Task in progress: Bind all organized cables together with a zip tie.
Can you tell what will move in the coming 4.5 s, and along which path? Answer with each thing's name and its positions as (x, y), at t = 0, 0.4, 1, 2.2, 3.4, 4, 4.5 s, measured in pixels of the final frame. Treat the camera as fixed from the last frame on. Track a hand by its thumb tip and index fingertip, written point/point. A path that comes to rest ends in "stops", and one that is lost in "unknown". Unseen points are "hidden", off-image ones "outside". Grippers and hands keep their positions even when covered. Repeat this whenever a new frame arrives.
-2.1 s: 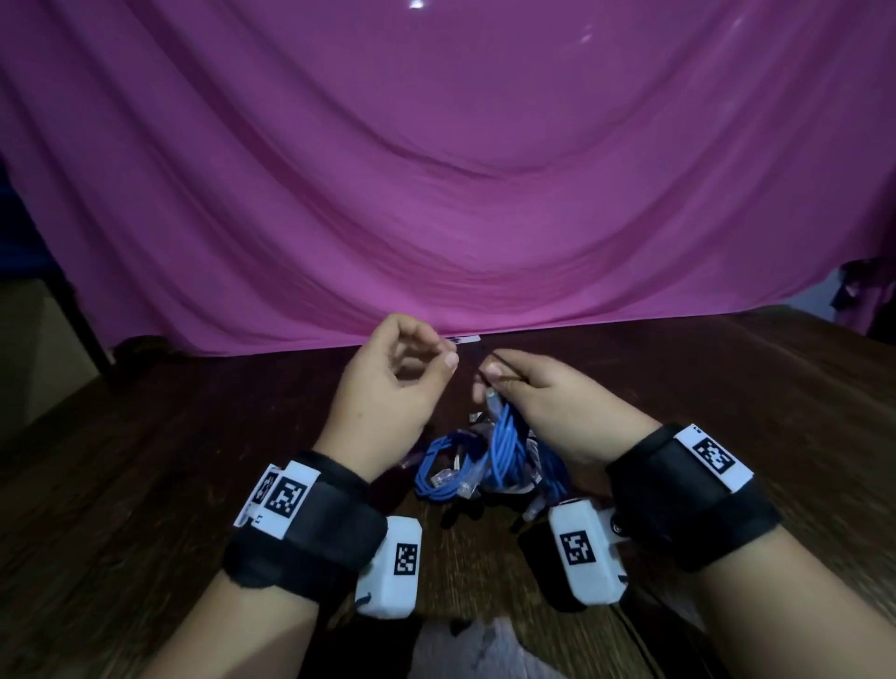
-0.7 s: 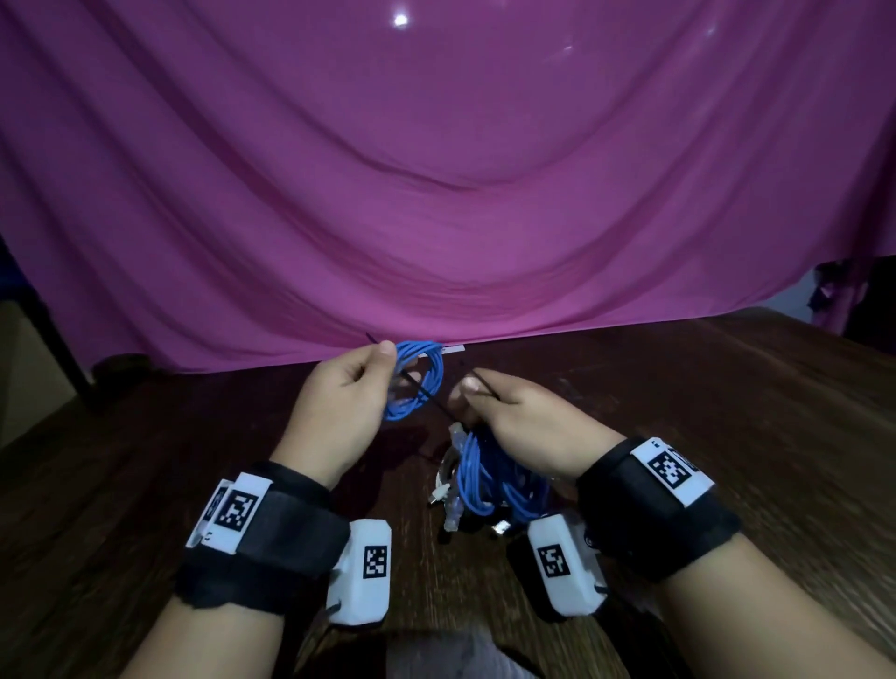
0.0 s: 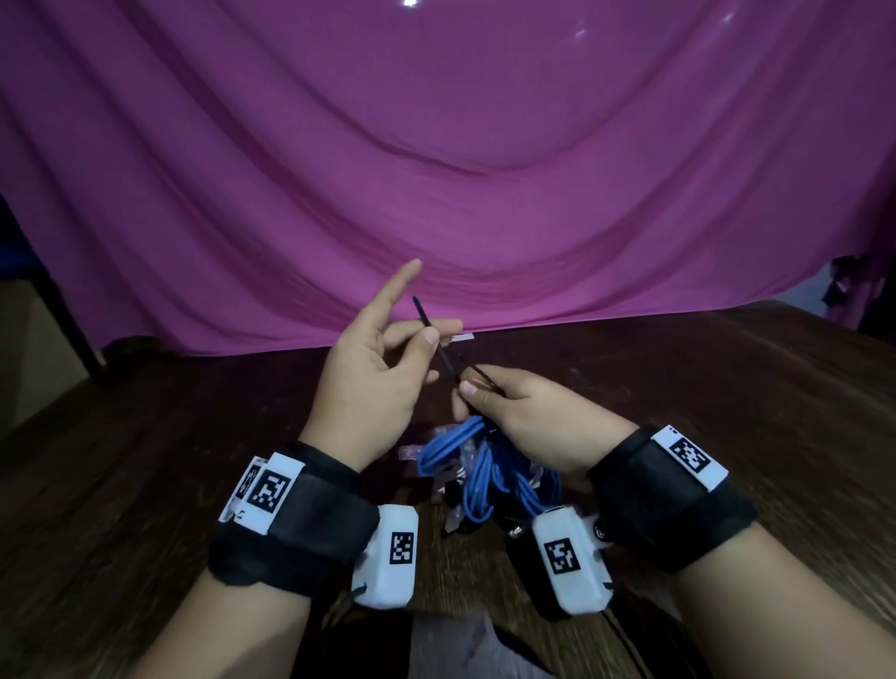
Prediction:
black zip tie: (454, 378) (547, 320) (491, 331) (464, 383) (528, 330) (495, 363) (458, 371)
bunch of blue cable coils: (504, 479) (561, 425) (553, 447) (515, 469) (577, 448) (550, 472) (526, 421)
small blue cable coil: (449, 445) (516, 374) (503, 419) (465, 452) (527, 425) (500, 460) (483, 411)
cream cable coil: (479, 461) (488, 463) (423, 325) (448, 432) (521, 406) (493, 439) (463, 402)
cream cable coil: hidden (490, 478) (490, 478) hidden (454, 403) (482, 387) (454, 391)
left hand: (430, 329)/(416, 262) (488, 464)/(473, 451) (421, 323)/(426, 327) (448, 334)/(455, 327) (453, 403)/(442, 411) (457, 338)/(459, 363) (417, 330)/(422, 337)
right hand: (460, 382)/(463, 414) (545, 323)/(541, 355) (503, 353)/(513, 387) (474, 358)/(455, 384) (527, 335)/(525, 364) (483, 369)/(490, 401) (566, 288)/(540, 321)

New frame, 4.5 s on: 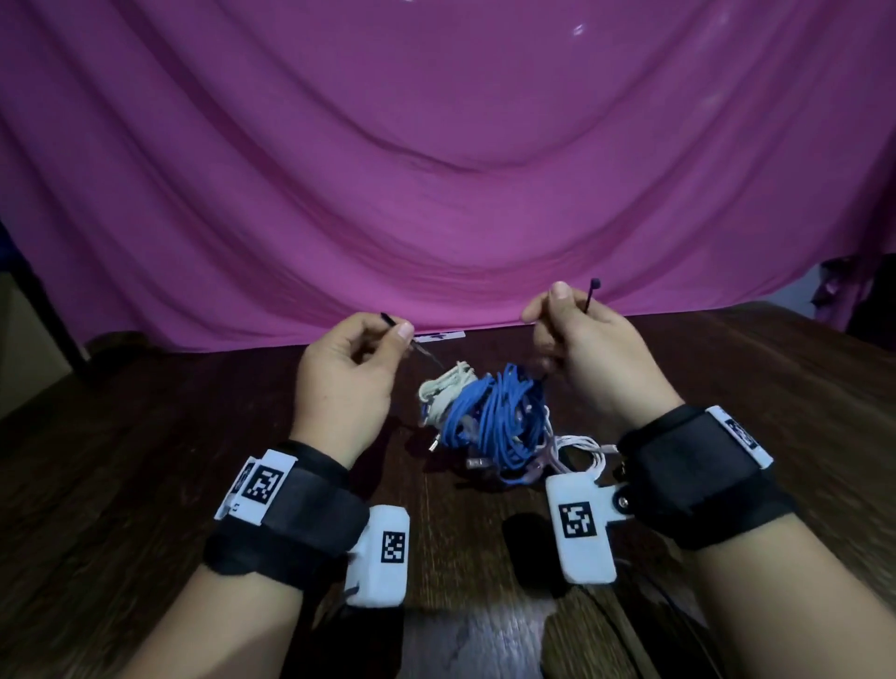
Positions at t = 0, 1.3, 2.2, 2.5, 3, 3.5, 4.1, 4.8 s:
black zip tie: (445, 370) (558, 314) (489, 364) (486, 366) (466, 368) (498, 345) (544, 326) (498, 370)
bunch of blue cable coils: (512, 420) (598, 415) (553, 454) (549, 459) (543, 439) (569, 453) (594, 440) (564, 470)
small blue cable coil: (469, 410) (556, 408) (512, 455) (508, 457) (497, 438) (532, 461) (554, 449) (537, 485)
cream cable coil: (448, 400) (552, 381) (498, 436) (493, 435) (483, 420) (515, 440) (545, 422) (519, 460)
cream cable coil: (438, 389) (549, 369) (490, 423) (485, 423) (476, 408) (507, 427) (540, 408) (509, 454)
black braided cable coil: hidden hidden (474, 377) (465, 377) (474, 389) (503, 402) (529, 390) (496, 429)
white cable coil: hidden (496, 420) hidden hidden hidden hidden (484, 403) (488, 342)
left hand: (404, 327)/(408, 334) (470, 432)/(445, 428) (497, 335)/(480, 378) (481, 337)/(487, 364) (444, 320)/(448, 350) (494, 308)/(491, 343) (488, 431)/(481, 424) (494, 329)/(490, 342)
right hand: (555, 286)/(528, 319) (558, 323)/(578, 346) (489, 372)/(511, 388) (492, 373)/(495, 387) (535, 295)/(515, 333) (495, 358)/(515, 386) (531, 338)/(556, 374) (484, 374)/(518, 399)

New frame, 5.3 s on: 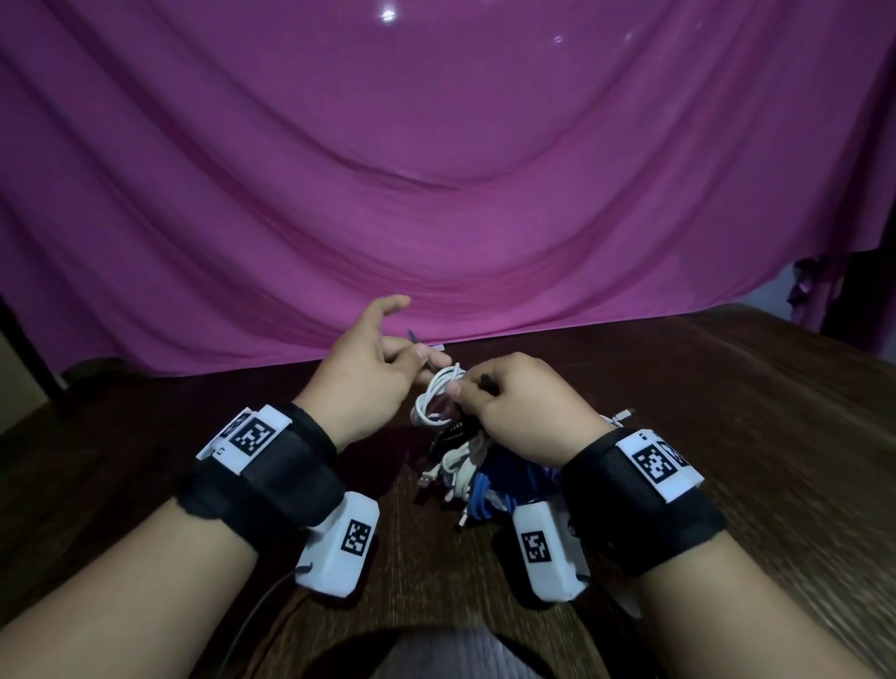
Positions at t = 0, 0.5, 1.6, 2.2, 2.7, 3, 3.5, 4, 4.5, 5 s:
black zip tie: (451, 378) (415, 399) (640, 284) (543, 328) (435, 431) (422, 402) (383, 411) (372, 441) (365, 449) (370, 436)
bunch of blue cable coils: (518, 479) (513, 459) (669, 405) (602, 432) (510, 495) (507, 499) (491, 465) (491, 458) (488, 451) (481, 454)
small blue cable coil: (482, 494) (468, 480) hidden hidden hidden hidden (464, 501) (463, 488) (461, 486) (453, 486)
cream cable coil: (468, 469) (449, 471) (630, 388) (564, 431) (472, 506) (465, 504) (443, 493) (442, 487) (440, 486) (433, 487)
cream cable coil: (454, 463) (434, 466) (619, 380) (553, 431) (458, 504) (451, 502) (430, 491) (426, 486) (424, 485) (417, 486)
black braided cable coil: (451, 440) (429, 448) (617, 362) (554, 405) (448, 483) (440, 484) (417, 478) (413, 476) (411, 476) (404, 477)
white cable coil: (438, 396) (408, 441) (605, 341) (529, 394) (422, 475) (416, 471) (394, 483) (394, 482) (392, 484) (387, 483)
white cable coil: hidden hidden (599, 443) (457, 389) (393, 373) (400, 404) (387, 443) (364, 475) stops
left hand: (421, 345)/(419, 309) (403, 359)/(413, 360) (588, 449)/(597, 424) (461, 383)/(452, 402) (402, 361)/(411, 380) (409, 387)/(415, 392) (374, 388)/(372, 373) (346, 395)/(349, 404) (341, 408)/(347, 416) (351, 397)/(361, 395)
right hand: (447, 380)/(472, 411) (498, 313)/(476, 353) (633, 283)/(637, 301) (539, 335)/(557, 362) (417, 414)/(438, 428) (419, 406)/(433, 426) (447, 374)/(426, 385) (491, 367)/(499, 401) (497, 393)/(487, 396) (483, 383)/(474, 380)

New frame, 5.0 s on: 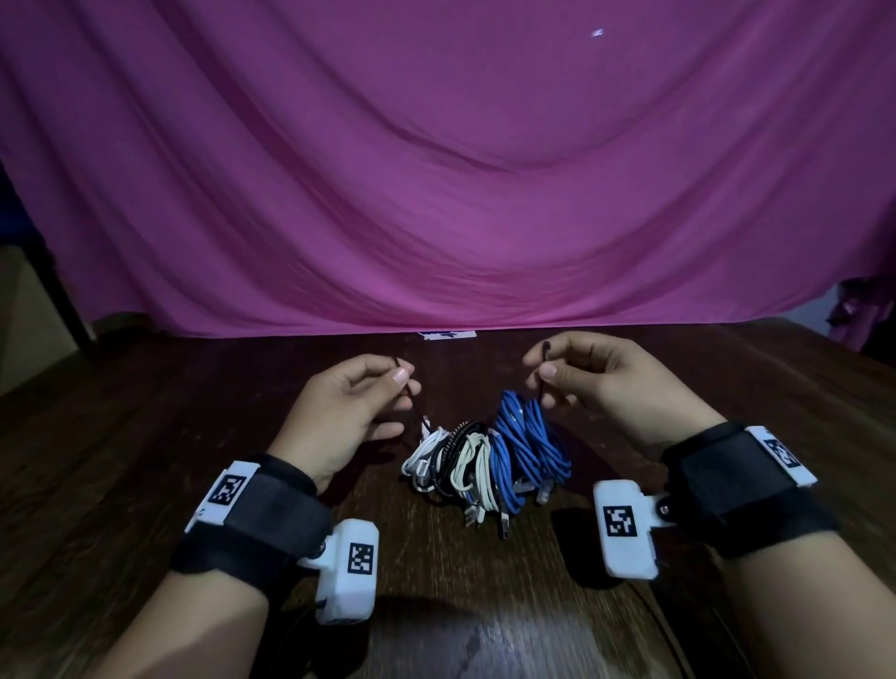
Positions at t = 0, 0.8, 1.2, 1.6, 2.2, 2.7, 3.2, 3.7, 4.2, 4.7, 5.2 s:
black zip tie: (420, 413) (478, 376) (476, 378) (477, 381) (478, 380) (490, 373) (498, 364) (536, 331) (535, 331) (516, 348) (550, 396)
bunch of blue cable coils: (533, 442) (535, 452) (533, 453) (534, 455) (532, 452) (525, 462) (517, 443) (516, 446) (513, 444) (481, 406) (503, 428)
small blue cable coil: (503, 472) (499, 476) (498, 476) (499, 476) (500, 479) (502, 483) (495, 474) (492, 465) (489, 458) (454, 421) hidden
cream cable coil: (482, 470) (479, 474) (477, 473) (478, 474) (477, 476) (479, 483) (464, 483) (464, 465) (464, 447) hidden hidden
cream cable coil: (465, 468) (464, 473) (463, 472) (464, 472) (463, 476) (468, 486) (447, 492) (451, 473) (454, 454) hidden hidden
white cable coil: (421, 454) (419, 471) (418, 472) (419, 474) (417, 481) (416, 479) hidden hidden hidden hidden hidden
left hand: (402, 372)/(412, 370) (463, 390)/(471, 382) (463, 392)/(469, 384) (467, 390)/(473, 382) (476, 388)/(483, 380) (471, 398)/(476, 396) (463, 406)/(459, 413) (476, 404)/(462, 413) (477, 398)/(471, 402) (450, 376)/(439, 377) (486, 445)/(474, 440)
right hand: (541, 370)/(532, 366) (488, 375)/(494, 378) (484, 378)/(487, 381) (479, 391)/(491, 384) (482, 376)/(490, 392) (472, 374)/(497, 407) (492, 338)/(517, 386) (501, 328)/(523, 387) (495, 331)/(528, 389) (490, 342)/(497, 383) (518, 413)/(527, 424)

